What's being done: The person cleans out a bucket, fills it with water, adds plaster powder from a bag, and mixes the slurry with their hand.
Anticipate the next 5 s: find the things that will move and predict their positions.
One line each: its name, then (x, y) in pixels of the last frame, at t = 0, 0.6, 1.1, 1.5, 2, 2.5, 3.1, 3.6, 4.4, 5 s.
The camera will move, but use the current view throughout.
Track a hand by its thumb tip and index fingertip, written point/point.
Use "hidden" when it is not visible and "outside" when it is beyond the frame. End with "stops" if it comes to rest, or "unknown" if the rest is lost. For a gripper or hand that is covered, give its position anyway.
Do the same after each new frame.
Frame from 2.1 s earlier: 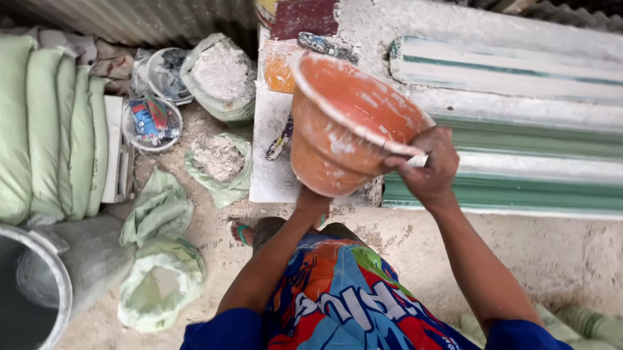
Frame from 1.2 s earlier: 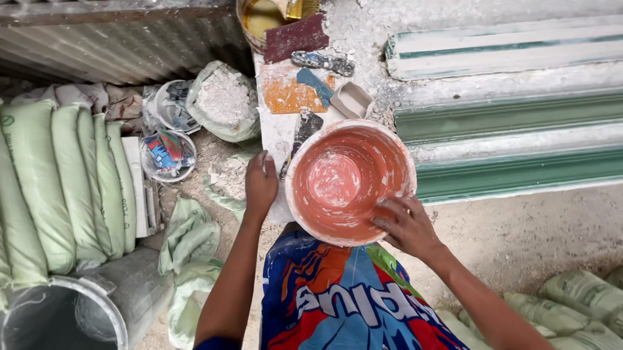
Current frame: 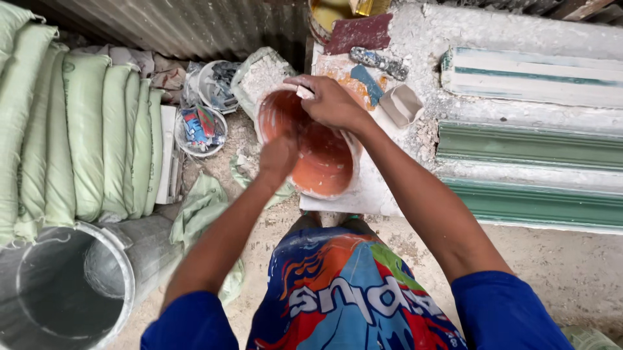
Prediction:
orange plastic bucket: (310, 144) (319, 139) (266, 49) (224, 80) (188, 86) (259, 89) (375, 161) (377, 153) stops
putty knife with purple and yellow handle: (308, 131) (310, 138) (239, 128) hidden hidden hidden (331, 97) (333, 108) stops
maroon flat sheet: (358, 34) (358, 34) (358, 34) (358, 34) (358, 34) (358, 34) (358, 34) (358, 34) (363, 62) (363, 66)
wide paintbrush with yellow ferrule: (362, 6) (362, 6) (362, 6) (362, 6) (362, 6) (362, 6) (362, 6) (362, 6) (362, 6) outside
left hand: (296, 150)/(293, 154) (301, 160)/(303, 159) (244, 167)/(249, 156) (253, 139)/(238, 119) (267, 174)/(260, 161) (275, 210)/(266, 208) (321, 122)/(316, 111) (324, 105)/(322, 102) (348, 86)/(351, 85) outside
right hand: (305, 111)/(282, 88) (341, 105)/(321, 77) (319, 81)/(283, 68) (251, 159)/(245, 168) (230, 176)/(210, 187) (321, 131)/(288, 117) (426, 177)/(443, 156) (430, 150)/(436, 139) (438, 135)/(429, 133) (436, 139)/(429, 139)

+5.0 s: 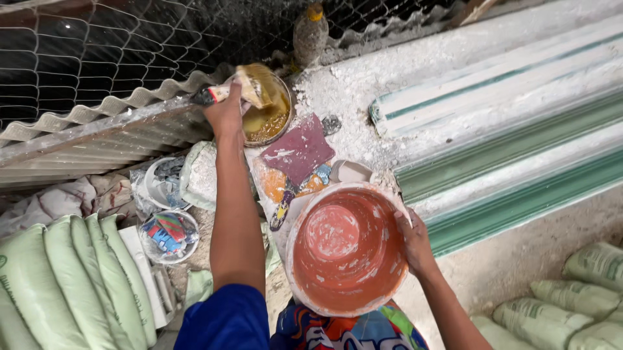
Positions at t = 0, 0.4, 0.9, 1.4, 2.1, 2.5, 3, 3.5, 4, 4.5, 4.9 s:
orange plastic bucket: (349, 249) (347, 248) (346, 231) (345, 267) (355, 286) (363, 291) (330, 271) (354, 307) (338, 282) (362, 298) (347, 279)
wide paintbrush with yellow ferrule: (241, 89) (251, 96) (206, 166) (343, 281) (321, 284) (355, 296) (326, 291) (347, 292) (328, 290) (354, 292) (329, 277)
left hand: (241, 84)/(236, 86) (257, 99)/(250, 94) (185, 174)/(161, 160) (332, 270)/(336, 275) (353, 291)/(343, 301) (369, 298)/(356, 290) (339, 296)/(336, 293) (345, 312)/(338, 295) (334, 300)/(338, 289) (340, 305)/(335, 305) (347, 293)/(340, 288)
right hand: (397, 214)/(390, 212) (393, 210)/(386, 210) (391, 253)/(385, 257) (396, 297)/(393, 255) (402, 321)/(398, 277) (404, 348)/(406, 286) (363, 319)/(365, 280) outside/(406, 291) (373, 338)/(386, 289) outside/(413, 289) (377, 333)/(391, 286)

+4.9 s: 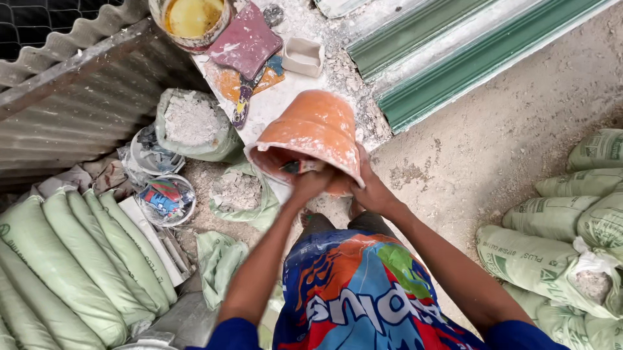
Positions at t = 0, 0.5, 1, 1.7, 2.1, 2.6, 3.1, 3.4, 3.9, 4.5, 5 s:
orange plastic bucket: (310, 141) (309, 156) (291, 152) (291, 159) (281, 150) (290, 145) (321, 124) (332, 112) (331, 117) (331, 130) (461, 105)
wide paintbrush with yellow ferrule: (304, 166) (321, 174) (291, 151) (311, 170) (314, 164) (325, 160) (267, 125) (226, 143) outside outside outside
left hand: (323, 175)/(318, 177) (329, 161)/(326, 150) (313, 142)/(308, 135) (313, 157)/(320, 154) (320, 176)/(324, 153) (347, 180)/(339, 173) (277, 142)/(273, 124) (239, 135)/(254, 147) (202, 4)/(191, 10) (251, 49)/(259, 54) (433, 25)/(451, 29)
right hand: (349, 186)/(354, 139) (340, 163)/(348, 128) (314, 128)/(298, 107) (269, 123)/(261, 115) (271, 103)/(264, 95) (290, 97)/(280, 91) (346, 72)/(335, 71) (375, 80)/(363, 66) (373, 99)/(374, 78) (375, 134)/(370, 128) (491, 141)/(476, 134)

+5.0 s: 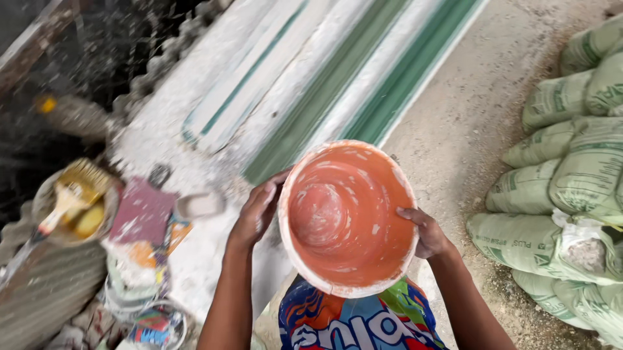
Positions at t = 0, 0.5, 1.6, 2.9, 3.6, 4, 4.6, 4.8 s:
orange plastic bucket: (349, 218) (493, 150) outside outside outside outside outside outside
left hand: (275, 191)/(298, 178) (484, 87)/(471, 106) outside outside outside outside outside outside
right hand: (399, 222)/(388, 212) (540, 157)/(516, 161) outside outside outside outside outside outside

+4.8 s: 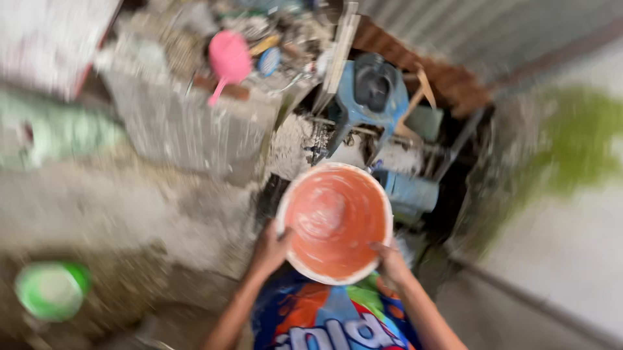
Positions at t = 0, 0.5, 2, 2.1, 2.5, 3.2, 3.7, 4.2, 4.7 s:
orange plastic bucket: (334, 223) (303, 238) (232, 208) stops
pink plastic water dipper: (229, 58) (229, 58) (229, 58) (234, 56) (269, 147) (286, 159) stops
left hand: (291, 234)/(285, 236) (286, 277)/(277, 272) unknown
right hand: (368, 252)/(365, 235) (323, 226)/(315, 223) (321, 154)/(316, 150) (320, 159)/(315, 153) (317, 154)/(316, 151) (317, 143)/(321, 145) stops

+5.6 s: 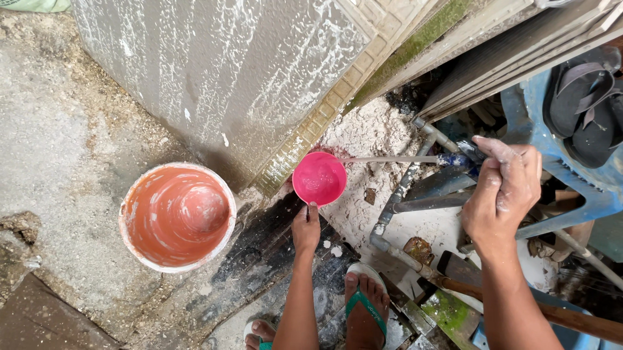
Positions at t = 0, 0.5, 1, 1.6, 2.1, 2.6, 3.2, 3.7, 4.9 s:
left hand: (314, 207)/(307, 211) (313, 208)/(305, 209) (313, 208)/(305, 210) (314, 210)/(316, 210) (314, 210)/(316, 209) (314, 209)/(316, 210) (314, 210)/(319, 215) (314, 209)/(317, 211) (315, 208)/(316, 209)

